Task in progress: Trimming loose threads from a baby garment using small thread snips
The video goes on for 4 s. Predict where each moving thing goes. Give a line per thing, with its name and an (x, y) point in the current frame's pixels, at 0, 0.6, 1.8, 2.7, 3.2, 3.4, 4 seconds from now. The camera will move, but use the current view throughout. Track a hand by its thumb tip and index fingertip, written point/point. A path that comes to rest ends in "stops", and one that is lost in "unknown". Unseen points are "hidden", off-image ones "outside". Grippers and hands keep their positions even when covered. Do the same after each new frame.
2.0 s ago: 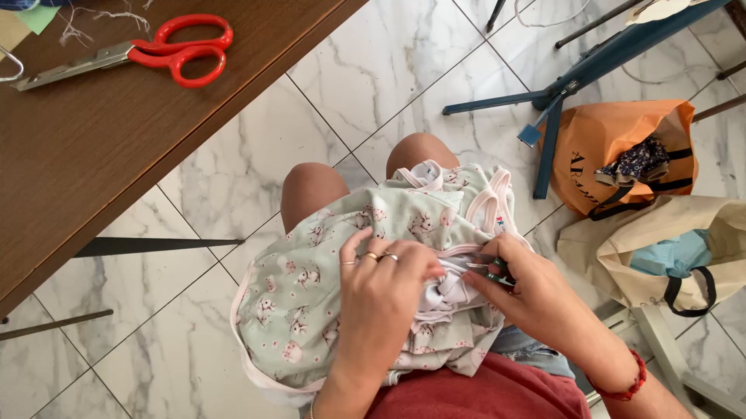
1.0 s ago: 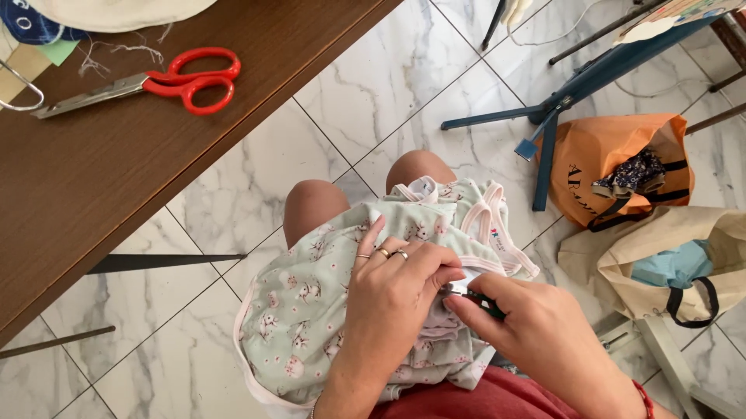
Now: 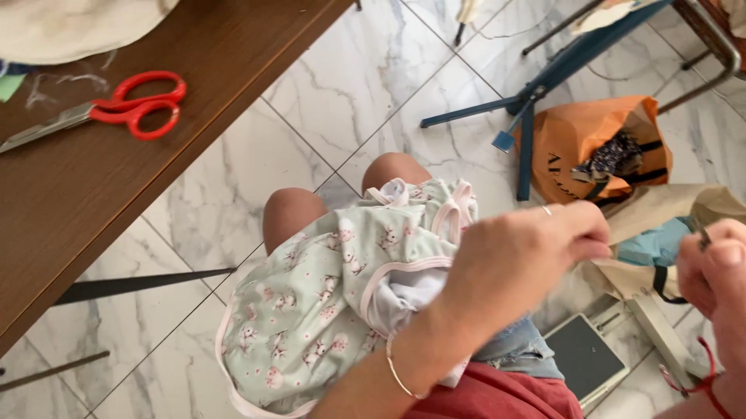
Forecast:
small dark green thread snips: (703, 236) (446, 277) (460, 291) (446, 285) (457, 267) (507, 221) (503, 242)
mint bunny-print baby garment: (338, 297) (335, 302) (307, 309) (301, 315) (314, 319) (341, 318) (353, 318)
left hand: (608, 255)/(607, 250) (398, 278)/(381, 242) (402, 288)/(401, 293) (384, 271)/(390, 286) (386, 260)/(379, 222) (376, 238)/(371, 245) (353, 225)/(385, 216)
right hand: (713, 234)/(721, 273) (432, 271)/(446, 272) (425, 309)/(429, 293) (418, 301)/(447, 296) (424, 275)/(458, 264) (452, 219)/(492, 244) (452, 233)/(494, 256)

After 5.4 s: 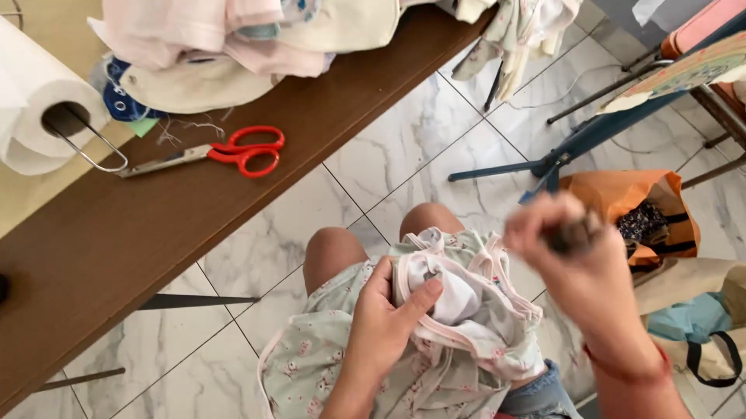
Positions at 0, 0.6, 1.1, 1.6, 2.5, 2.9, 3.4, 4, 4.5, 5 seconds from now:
small dark green thread snips: (571, 236) (484, 251) (540, 304) (550, 318) (566, 295) (608, 292) (571, 267) (523, 309) (538, 312) (545, 325)
mint bunny-print baby garment: (402, 338) (389, 346) (399, 359) (390, 353) (406, 322) (415, 290) (404, 294) (400, 291) stops
left hand: (435, 280)/(424, 276) (422, 308)/(420, 257) (394, 321)/(380, 253) (386, 377)/(427, 314) (508, 385)/(516, 352) (529, 340)/(512, 292) (466, 317)/(448, 303) (454, 302)/(438, 293) (448, 305)/(448, 301) (459, 301)/(468, 298)
right hand: (499, 239)/(513, 238) (451, 270)/(445, 249) (493, 324)/(480, 302) (499, 320)/(501, 314) (553, 296)/(559, 311) (566, 307)/(604, 307) (532, 268)/(564, 284) (474, 312)/(479, 299) (502, 316)/(494, 307) (497, 319)/(497, 299)

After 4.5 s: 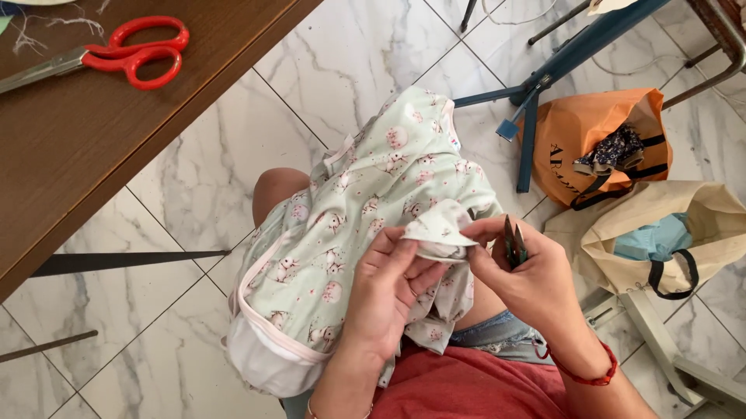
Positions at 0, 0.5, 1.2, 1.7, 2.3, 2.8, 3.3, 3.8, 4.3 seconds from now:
small dark green thread snips: (513, 243) (520, 256) (650, 184) outside (495, 227) (530, 254) (513, 230) (514, 220) (509, 264)
mint bunny-print baby garment: (356, 233) (351, 232) (359, 231) (402, 243) (358, 276) (351, 283) (340, 281) stops
left hand: (414, 243)/(414, 239) (426, 237)/(437, 234) (427, 238)/(438, 230) (390, 194)/(363, 152) (446, 267)/(426, 292) (445, 267)/(435, 270) (458, 292)/(458, 254) (479, 273)/(456, 256) (456, 258)/(442, 265)
right hand: (474, 251)/(464, 241) (467, 253)/(467, 231) (596, 184)/(610, 156) (707, 413)/(681, 401) (460, 247)/(464, 239) (483, 269)/(484, 257) (484, 231)/(492, 254) (480, 224)/(487, 238) (472, 260)/(484, 267)

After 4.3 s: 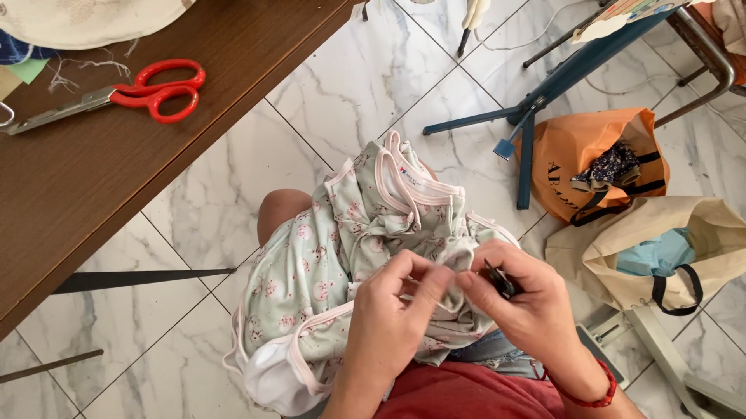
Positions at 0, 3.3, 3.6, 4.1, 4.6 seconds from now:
small dark green thread snips: (499, 279) hidden (454, 186) (464, 230) (496, 225)
mint bunny-print baby garment: (338, 297) outside outside stops
mint bunny-print baby garment: (394, 190) (394, 190) (343, 254) (344, 267) (337, 278)

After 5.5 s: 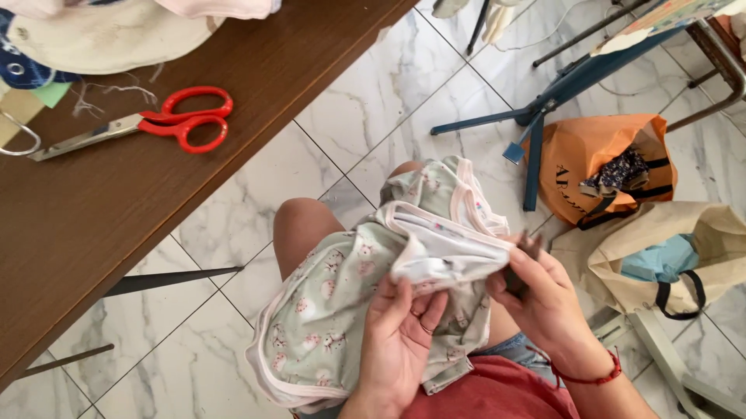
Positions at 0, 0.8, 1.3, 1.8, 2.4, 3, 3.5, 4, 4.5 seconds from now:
small dark green thread snips: (523, 261) (470, 295) (486, 269) (486, 267) (496, 265) (482, 260) (488, 245) (487, 244) (500, 267)
left hand: (406, 285)/(406, 272) (429, 324)/(430, 292) (401, 320)/(391, 278) (389, 319)/(391, 277) (422, 314)/(414, 305) (430, 269)/(424, 255) (439, 261)/(425, 258) (425, 256)/(425, 263) (418, 253)/(405, 251)
right hand: (512, 252)/(497, 256) (439, 324)/(444, 305) (468, 277)/(470, 282) (460, 282)/(472, 285) (460, 284)/(473, 264) (442, 262)/(453, 242) (451, 251)/(452, 245) (447, 256)/(454, 251) (469, 257)/(463, 241)

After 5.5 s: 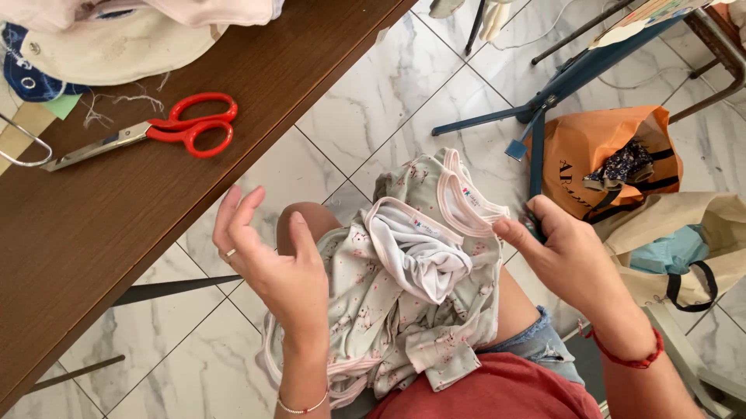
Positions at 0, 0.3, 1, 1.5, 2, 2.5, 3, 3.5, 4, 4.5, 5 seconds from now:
small dark green thread snips: (534, 226) (489, 235) (485, 240) (502, 236) (471, 252) (465, 254) (463, 255) (461, 41) (418, 191) (442, 211) (473, 236)
mint bunny-print baby garment: (379, 297) (382, 303) (374, 306) (373, 311) (373, 308) (371, 309) (374, 308) (374, 312) (367, 300) (376, 328) (381, 336)
left hand: (301, 216)/(280, 201) (443, 255)/(446, 251) (446, 274)/(417, 256) (440, 249)/(433, 253) (443, 250)/(437, 234) (436, 252)/(436, 241) (437, 252)/(437, 246) (401, 233)/(399, 233) (383, 233)/(356, 224) (326, 280)/(338, 287) (410, 302)/(401, 306)
right hand: (493, 230)/(524, 246) (461, 245)/(459, 229) (459, 247)/(458, 254) (463, 247)/(474, 228) (443, 260)/(452, 251) (455, 258)/(454, 261) (456, 258)/(452, 260) (405, 49)/(434, 39) (385, 202)/(397, 189) (417, 248)/(429, 252) (456, 260)/(463, 270)

